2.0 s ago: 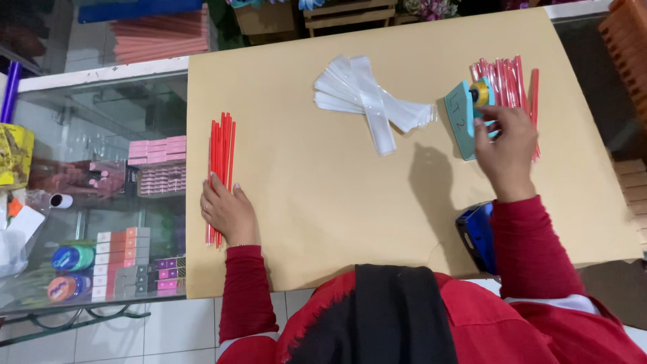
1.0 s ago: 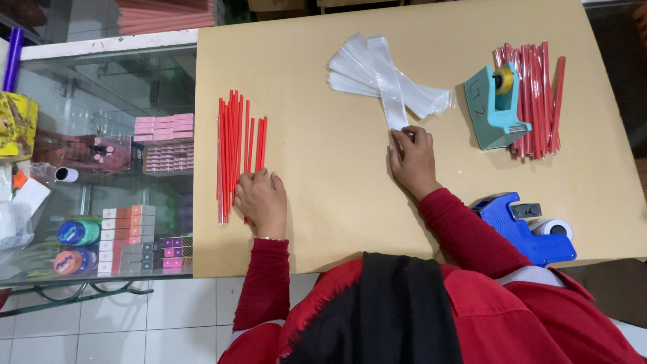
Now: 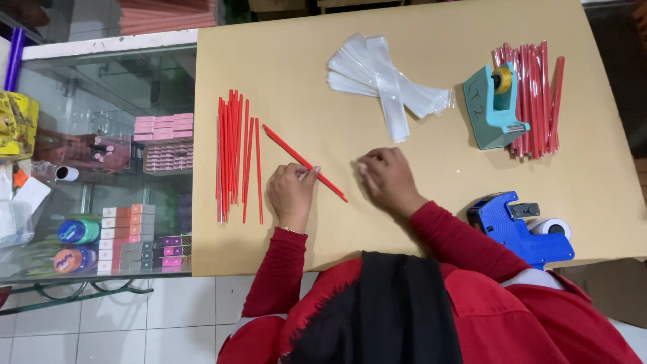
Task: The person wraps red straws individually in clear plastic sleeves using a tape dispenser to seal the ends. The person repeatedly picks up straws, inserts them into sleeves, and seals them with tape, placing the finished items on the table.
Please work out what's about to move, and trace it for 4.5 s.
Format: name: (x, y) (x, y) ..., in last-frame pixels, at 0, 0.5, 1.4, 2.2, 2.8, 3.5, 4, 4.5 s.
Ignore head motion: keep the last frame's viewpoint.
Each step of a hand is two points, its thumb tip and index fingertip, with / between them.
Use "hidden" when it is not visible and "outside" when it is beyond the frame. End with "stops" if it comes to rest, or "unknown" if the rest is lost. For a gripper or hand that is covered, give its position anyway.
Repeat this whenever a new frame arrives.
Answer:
pair of red straws: (304, 163) (315, 159) (328, 190) (345, 156) (367, 158) (370, 161) (375, 153) (374, 124)
clear plastic sleeve: hidden hidden hidden hidden (392, 97) (329, 130) (294, 136) (366, 122)
left hand: (319, 171)/(306, 173) (329, 172)/(313, 155) (325, 191)/(322, 184) (350, 163)/(347, 143) (369, 165)/(366, 154) (321, 136)/(320, 138) (291, 138)/(290, 133) (363, 114)/(368, 104)
right hand: (362, 172)/(359, 163) (345, 176)/(341, 165) (345, 167)/(349, 163) (359, 162)/(352, 156) (410, 126)/(412, 126) (373, 170)/(380, 159) (391, 168)/(392, 154) (376, 146)/(373, 138)

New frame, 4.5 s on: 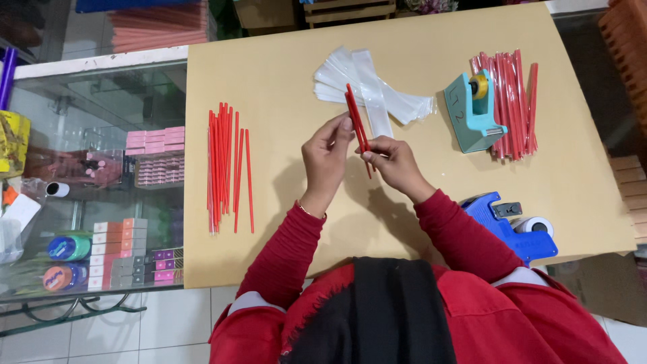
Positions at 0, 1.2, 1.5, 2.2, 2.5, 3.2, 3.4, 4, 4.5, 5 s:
pair of red straws: (360, 131) (360, 148) (427, 109) (455, 78) (455, 82) (387, 122) (392, 130) (367, 149) (364, 163) (365, 169)
clear plastic sleeve: (351, 129) (359, 143) (349, 136) (357, 152) (356, 151) (355, 153) (360, 156) (364, 152) (362, 161) (363, 166)
left hand: (347, 122)/(352, 112) (363, 135)/(359, 124) (346, 133)/(346, 126) (354, 149)/(353, 144) (353, 149)/(350, 144) (353, 147)/(358, 149) (360, 151)/(364, 153) (362, 158)/(360, 145) (340, 175)/(340, 173) (340, 187)/(340, 181)
right hand: (363, 153)/(360, 145) (357, 161)/(356, 154) (399, 129)/(400, 118) (429, 92)/(431, 81) (425, 97)/(427, 86) (424, 89)/(478, 52) (430, 89)/(455, 72) (383, 133)/(388, 127) (399, 132)/(406, 118) (409, 130)/(417, 120)

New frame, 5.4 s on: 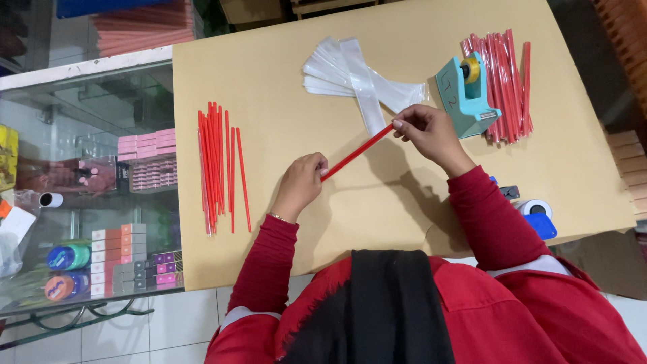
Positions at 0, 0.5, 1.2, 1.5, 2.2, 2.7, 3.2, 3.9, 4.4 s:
pair of red straws: (354, 155) (364, 159) (348, 161) (345, 168) (344, 156) (346, 155) (348, 163) (340, 163) (339, 167)
clear plastic sleeve: (353, 152) (362, 154) (348, 156) (346, 166) (342, 153) (344, 152) (348, 161) (340, 162) (339, 167)
left hand: (323, 172)/(325, 172) (332, 171)/(331, 169) (321, 164)/(322, 164) (326, 166)/(329, 168) (323, 173)/(325, 170) (325, 168)/(327, 166) (325, 164)/(328, 164) (310, 162)/(311, 163) (312, 171)/(311, 172)
right hand: (396, 123)/(394, 120) (409, 136)/(408, 134) (389, 130)/(391, 120) (366, 165)/(361, 162) (377, 123)/(386, 110) (394, 111)/(395, 106) (373, 157)/(374, 155) (367, 160)/(369, 159) (364, 169)/(368, 165)

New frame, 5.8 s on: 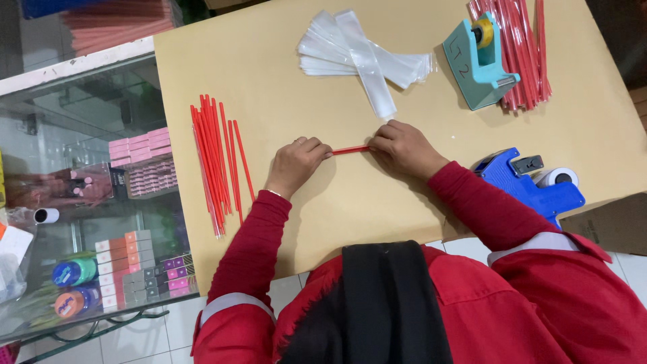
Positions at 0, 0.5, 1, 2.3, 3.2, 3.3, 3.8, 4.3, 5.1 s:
pair of red straws: (350, 150) (348, 151) (348, 148) (366, 149) (359, 144) (357, 143) (354, 130) (348, 123) (352, 124)
clear plastic sleeve: (350, 150) (348, 151) (348, 148) (366, 149) (359, 144) (357, 143) (354, 130) (348, 123) (352, 124)
left hand: (329, 153)/(324, 153) (325, 155)/(321, 157) (324, 153)/(321, 155) (359, 167)/(359, 160) (354, 164)/(353, 157) (354, 164)/(353, 156) (353, 156)/(350, 147) stops
right hand: (373, 147)/(373, 146) (376, 148)/(372, 148) (369, 144)/(371, 141) (395, 114)/(389, 103) (513, 66)/(507, 71) (521, 76)/(511, 77) (486, 105)/(488, 106) (369, 134)/(366, 133) (354, 134)/(358, 137)

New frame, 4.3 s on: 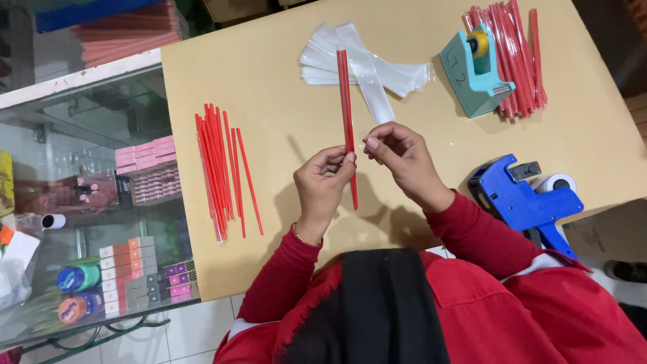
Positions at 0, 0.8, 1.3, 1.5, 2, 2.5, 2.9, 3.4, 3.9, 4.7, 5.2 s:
pair of red straws: (349, 130) (352, 132) (354, 131) (347, 130) (356, 138) (326, 124) (309, 116) (324, 97) (318, 94) (322, 79) (352, 91)
clear plastic sleeve: (349, 130) (352, 132) (354, 131) (347, 130) (356, 138) (326, 124) (309, 116) (324, 97) (318, 94) (322, 79) (352, 91)
left hand: (351, 157)/(349, 147) (349, 160)/(348, 150) (354, 168)/(349, 146) (352, 167)/(347, 142) (361, 172)/(357, 149) (339, 154)/(328, 134) (337, 150)/(320, 134) (353, 162)/(350, 151) (347, 152)/(346, 142) (340, 157)/(342, 155) (354, 167)/(354, 165)
right hand: (368, 141)/(366, 140) (354, 141)/(358, 144) (351, 147)/(353, 137) (344, 160)/(346, 139) (352, 138)/(359, 145) (350, 177)/(345, 150) (346, 179)/(348, 169) (354, 173)/(358, 152) (355, 171)/(362, 156) (503, 80)/(508, 74) (499, 74)/(502, 85)

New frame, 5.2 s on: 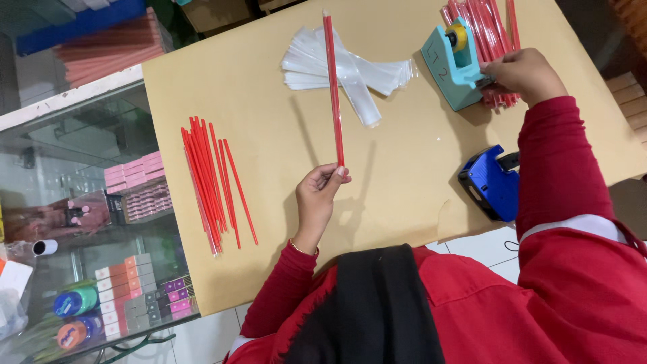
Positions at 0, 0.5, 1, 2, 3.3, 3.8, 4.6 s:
pair of red straws: (335, 94) (328, 94) (324, 77) (300, 48) (316, 63) (303, 78) (320, 142)
clear plastic sleeve: (335, 94) (328, 94) (324, 77) (300, 48) (316, 63) (303, 78) (320, 142)
left hand: (342, 171)/(343, 168) (342, 168)/(342, 165) (345, 159)/(347, 155) (327, 145)/(326, 137) (339, 161)/(335, 149) (330, 154)/(332, 148) (303, 132)/(302, 113)
right hand: (480, 66)/(484, 76) (487, 92)/(481, 97) (465, 104)/(469, 104) (322, 131)/(323, 132) (326, 148)/(330, 149) (324, 152)/(326, 144) (327, 171)/(325, 178)

